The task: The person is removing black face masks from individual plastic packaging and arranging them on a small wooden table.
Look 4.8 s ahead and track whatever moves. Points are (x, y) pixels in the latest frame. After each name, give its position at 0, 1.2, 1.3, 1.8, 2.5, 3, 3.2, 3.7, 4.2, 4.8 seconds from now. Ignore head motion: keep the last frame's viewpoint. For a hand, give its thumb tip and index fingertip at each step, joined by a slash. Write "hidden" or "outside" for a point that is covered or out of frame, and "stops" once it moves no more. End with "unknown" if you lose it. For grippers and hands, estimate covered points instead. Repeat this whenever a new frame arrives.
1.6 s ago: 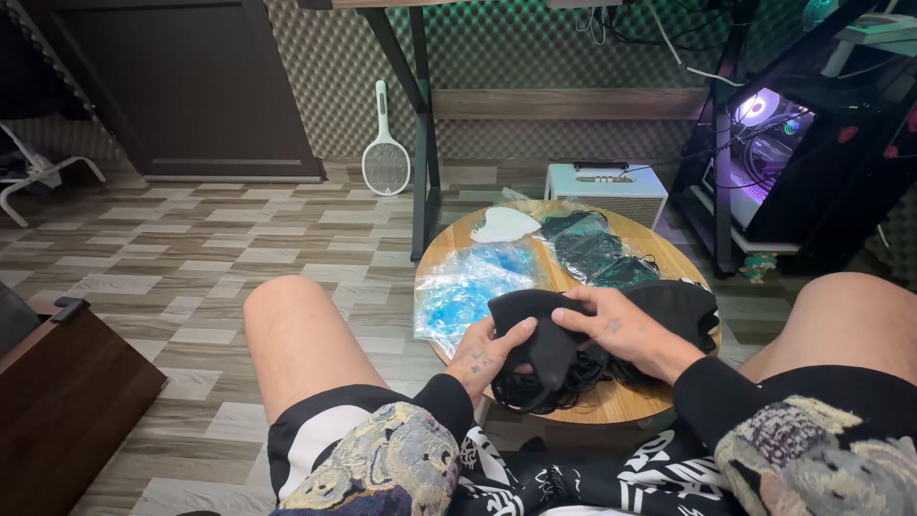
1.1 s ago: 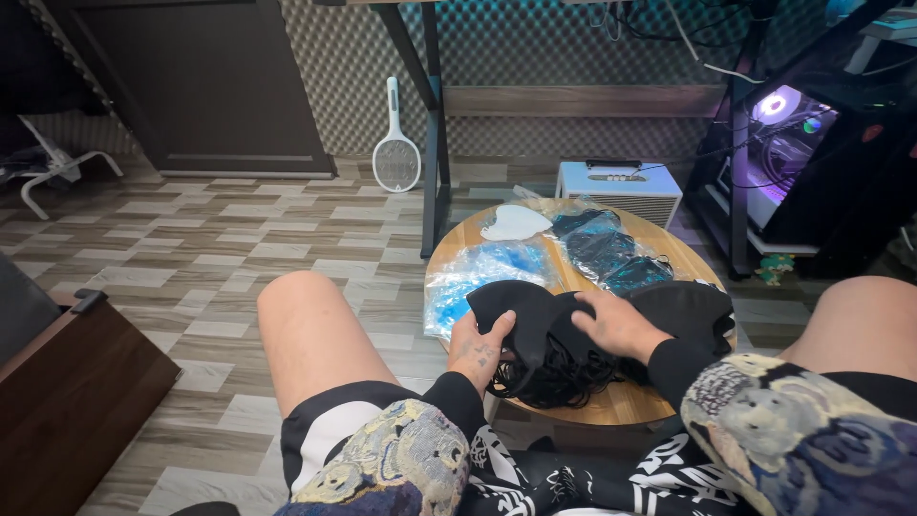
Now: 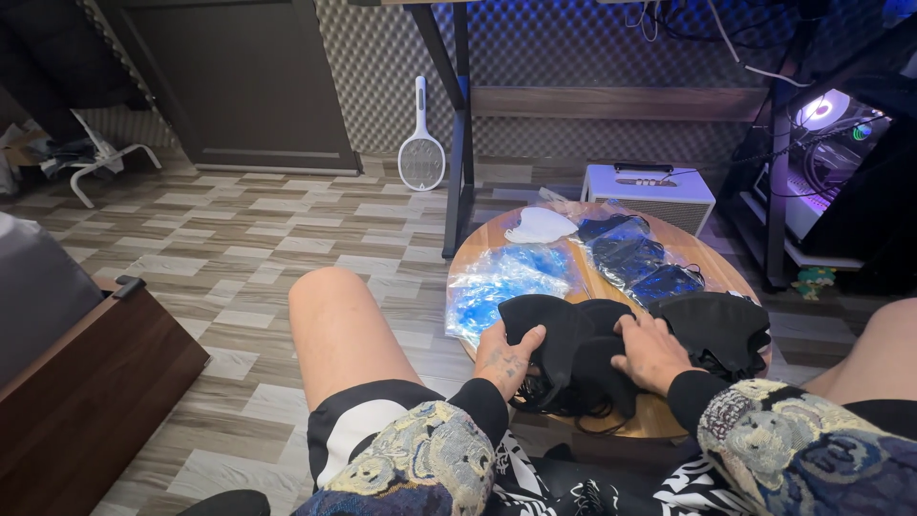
stack of black face masks: (547, 334) (580, 346) (583, 349) (587, 346) (599, 352) (607, 355) (602, 336) (640, 336) stops
left hand: (541, 320)/(529, 325) (578, 331)/(567, 329) (584, 333)/(571, 328) (567, 272)/(575, 308) (562, 298)/(567, 295) (599, 327)/(590, 322) (585, 320)/(578, 315) (479, 319)/(471, 320) (478, 327)/(461, 326) (480, 321)/(467, 310)
right hand: (614, 361)/(619, 331) (605, 321)/(599, 320) (608, 324)/(609, 316) (613, 319)/(616, 308) (619, 317)/(605, 336) (619, 316)/(612, 327) (635, 293)/(631, 291) (637, 325)/(644, 342) (657, 333)/(660, 347) (657, 339)/(658, 350)

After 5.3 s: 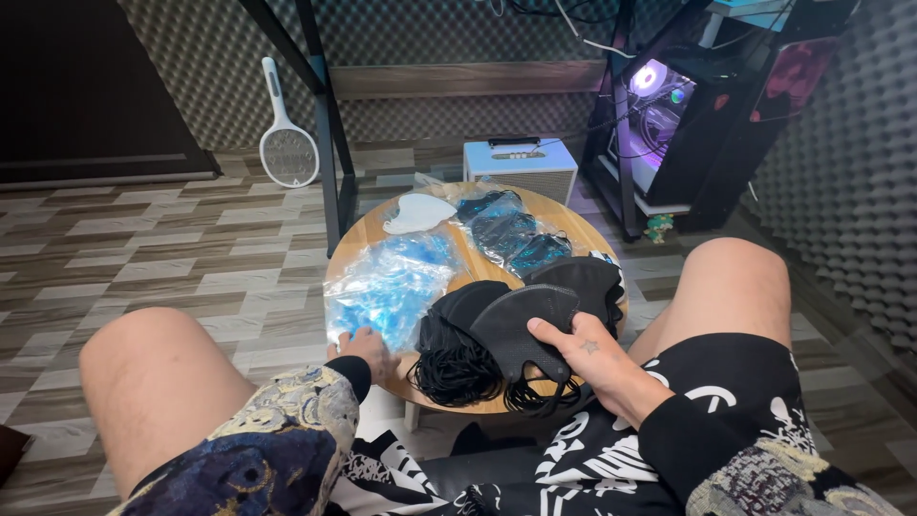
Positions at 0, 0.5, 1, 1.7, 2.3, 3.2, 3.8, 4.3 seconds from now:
stack of black face masks: (524, 327) (491, 296) (525, 287) (517, 325) (544, 271) (543, 281) (519, 288) (507, 308)
clear plastic bag: (375, 304) (435, 218) (474, 241) (452, 298) (457, 309) (486, 332) (492, 300) (516, 311)
left hand: (396, 358)/(379, 343) (433, 300)/(419, 267) (437, 276)/(423, 272) (428, 266)/(424, 267) (454, 265)/(443, 252) (501, 288)/(497, 264) (415, 209)/(378, 192) (518, 300)/(505, 289)
right hand: (537, 321)/(543, 333) (488, 277)/(501, 295) (539, 283)/(551, 291) (518, 325)/(529, 323) (532, 264)/(538, 262) (520, 294)/(507, 276) (550, 295)/(545, 303) (524, 301)/(535, 304)

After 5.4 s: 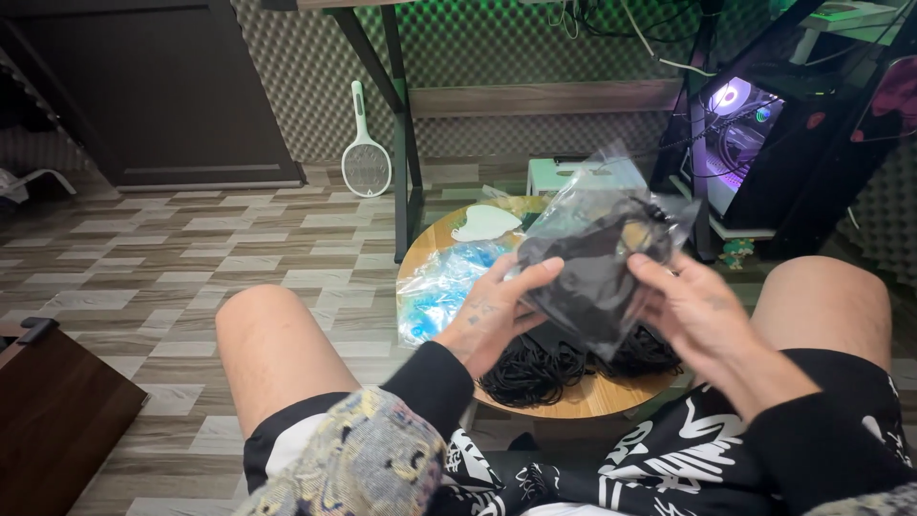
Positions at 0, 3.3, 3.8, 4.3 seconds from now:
left hand: (557, 265)/(550, 253) (479, 326)/(484, 325) (475, 331)/(485, 331) (474, 333)/(483, 333)
right hand: (630, 265)/(627, 251) (873, 216)/(859, 207) (602, 302)/(598, 295) (614, 301)/(619, 282)

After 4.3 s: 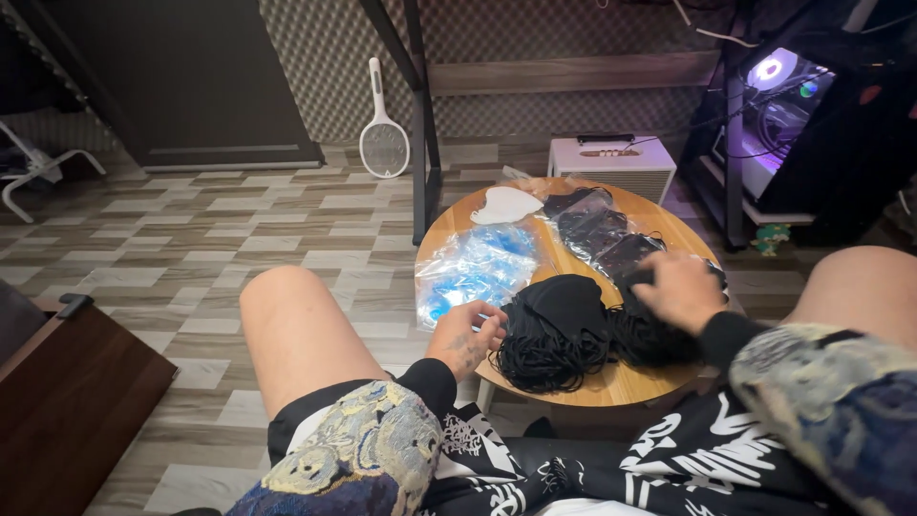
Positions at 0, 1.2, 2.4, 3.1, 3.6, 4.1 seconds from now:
stack of black face masks: hidden (571, 285) (562, 311) (568, 297) (522, 312) (510, 311)
left hand: (493, 319)/(502, 319) (495, 323)/(502, 324) (498, 332)/(506, 331) (501, 318)/(503, 313) (513, 302)/(511, 307) (499, 302)/(499, 311)
right hand: (638, 289)/(644, 269) (586, 269)/(594, 244) (579, 316)/(590, 283) (607, 283)/(603, 275) (556, 294)/(549, 293) (587, 308)/(590, 284)

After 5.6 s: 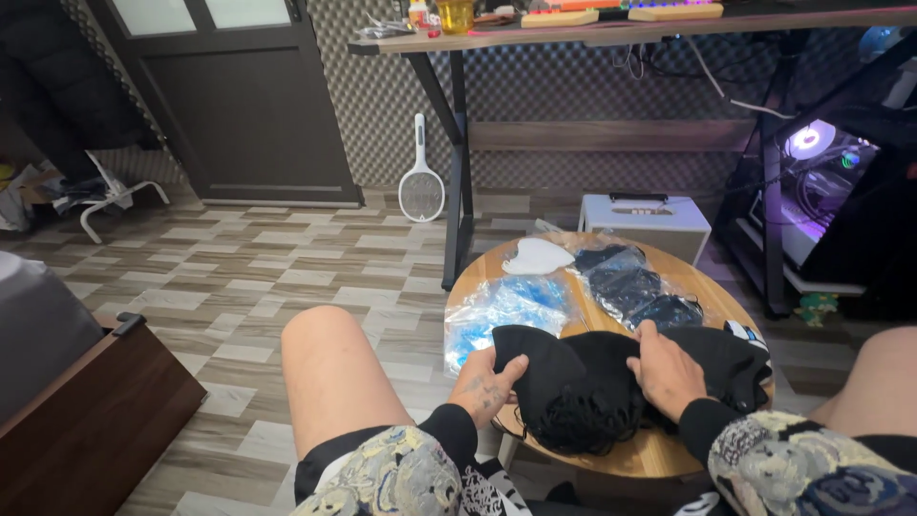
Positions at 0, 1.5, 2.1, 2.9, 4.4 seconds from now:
stack of black face masks: (539, 365) (560, 371) (572, 386) (560, 385) (538, 378)
left hand: (526, 355)/(529, 359) (534, 339)/(538, 344) (549, 350)/(540, 344) (564, 360)/(560, 370) (530, 358)/(526, 366)
right hand: (632, 360)/(642, 349) (605, 359)/(603, 344) (597, 361)/(586, 365) (590, 356)/(576, 370) (629, 360)/(639, 350)

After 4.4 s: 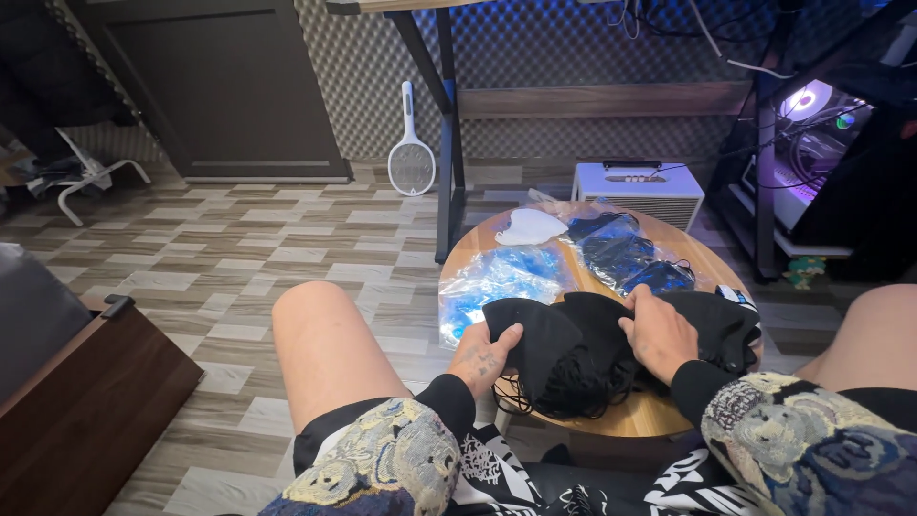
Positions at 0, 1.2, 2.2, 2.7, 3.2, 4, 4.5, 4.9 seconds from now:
stack of black face masks: (533, 341) (555, 340) (572, 355) (574, 354) (563, 347) (532, 336) stops
single black face mask: hidden hidden hidden hidden hidden (593, 330) (598, 328) (606, 309)
left hand: (526, 322)/(521, 330) (548, 317)/(545, 326) (528, 300)/(528, 303) (530, 298)/(535, 304) (563, 334)/(563, 349) (522, 322)/(521, 331) stops
right hand: (622, 322)/(632, 312) (578, 315)/(582, 304) (582, 321)/(572, 327) (580, 326)/(569, 337) (561, 316)/(556, 315) (605, 352)/(612, 318) (621, 332)/(628, 322) (637, 307)/(640, 297)

